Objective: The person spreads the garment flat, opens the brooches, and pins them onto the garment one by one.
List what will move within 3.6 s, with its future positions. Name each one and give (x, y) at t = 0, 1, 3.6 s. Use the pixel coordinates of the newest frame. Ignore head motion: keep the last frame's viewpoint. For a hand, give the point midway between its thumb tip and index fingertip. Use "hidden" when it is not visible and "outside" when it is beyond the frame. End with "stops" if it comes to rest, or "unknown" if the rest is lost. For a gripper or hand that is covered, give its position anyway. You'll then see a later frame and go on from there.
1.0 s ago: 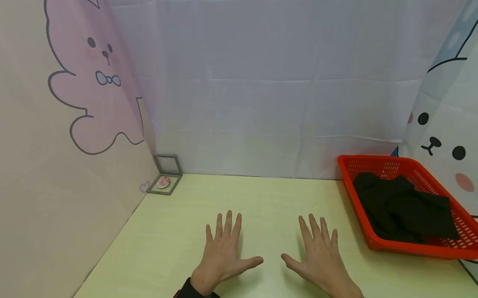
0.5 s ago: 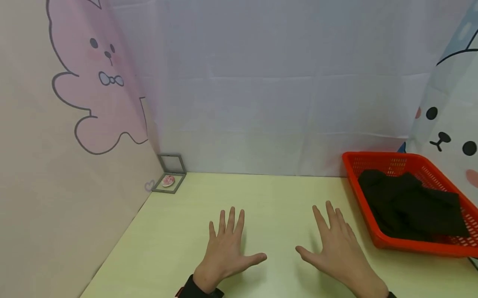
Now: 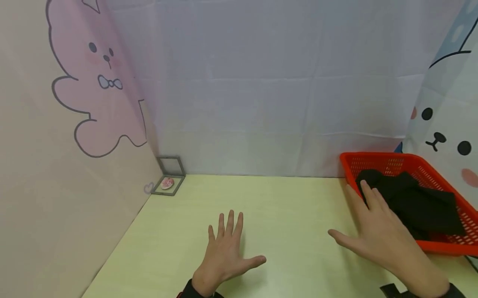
right hand: (337, 207) (394, 173) unknown

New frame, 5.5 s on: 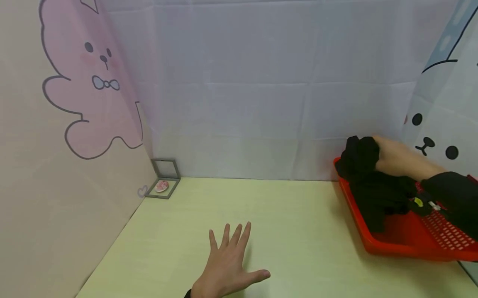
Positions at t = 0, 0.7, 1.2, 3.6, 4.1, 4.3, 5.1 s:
black shirt: hidden (337, 196) (330, 207) hidden (317, 196) (300, 197) (262, 210)

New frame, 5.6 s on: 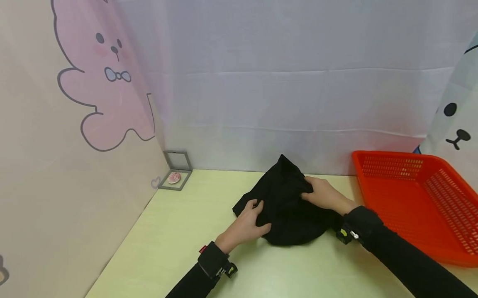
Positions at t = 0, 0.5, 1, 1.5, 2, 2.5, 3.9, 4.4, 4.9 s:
black shirt: (286, 204) (289, 205) (294, 206) (294, 205) (286, 211) (281, 209) (281, 209) (275, 209) (269, 206)
left hand: (265, 212) (266, 214) (266, 219) (268, 216) (249, 210) (226, 192) (269, 235) (262, 237) (277, 213)
right hand: (301, 188) (315, 200) (343, 201) (336, 209) (325, 227) (330, 214) (326, 208) (317, 191) (284, 213)

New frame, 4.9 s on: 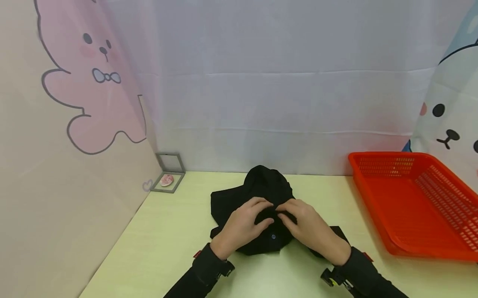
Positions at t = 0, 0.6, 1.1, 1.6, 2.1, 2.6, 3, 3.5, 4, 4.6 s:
black shirt: (263, 207) (264, 211) (261, 211) (265, 211) (268, 212) (267, 211) (265, 209) (261, 217) (266, 220) (269, 220)
left hand: (271, 214) (250, 210) (240, 209) (267, 209) (257, 223) (267, 240) (260, 238) (261, 258) (246, 224) (244, 215)
right hand: (278, 214) (291, 215) (286, 228) (286, 215) (317, 208) (314, 213) (300, 212) (286, 218) (313, 216) (306, 211)

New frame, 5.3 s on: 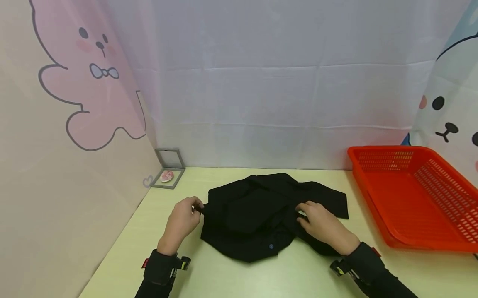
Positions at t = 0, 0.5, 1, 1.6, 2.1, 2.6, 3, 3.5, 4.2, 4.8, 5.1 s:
black shirt: (266, 215) (271, 214) (273, 213) (266, 214) (256, 214) (261, 212) (263, 214) (269, 220) (272, 229) (279, 222) (279, 224)
left hand: (201, 210) (256, 215) (267, 210) (220, 194) (173, 185) (208, 215) (251, 250) (262, 245) (231, 235) (271, 239) (270, 228)
right hand: (297, 216) (286, 222) (289, 222) (314, 205) (332, 196) (310, 206) (276, 223) (282, 228) (308, 215) (272, 234) (283, 241)

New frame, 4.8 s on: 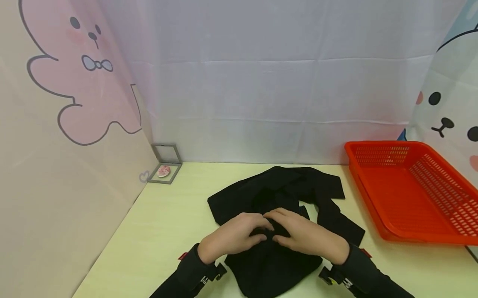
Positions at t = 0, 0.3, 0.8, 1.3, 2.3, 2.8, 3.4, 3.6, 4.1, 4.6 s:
black shirt: (276, 217) (276, 219) (283, 221) (284, 222) (277, 222) (272, 225) (274, 223) stops
left hand: (268, 234) (268, 223) (245, 222) (236, 215) (231, 218) (248, 210) (247, 203) (244, 201) (246, 205) (257, 209)
right hand: (269, 228) (280, 236) (320, 234) (315, 250) (264, 285) (278, 221) (296, 180) (296, 180) (292, 185) (297, 184)

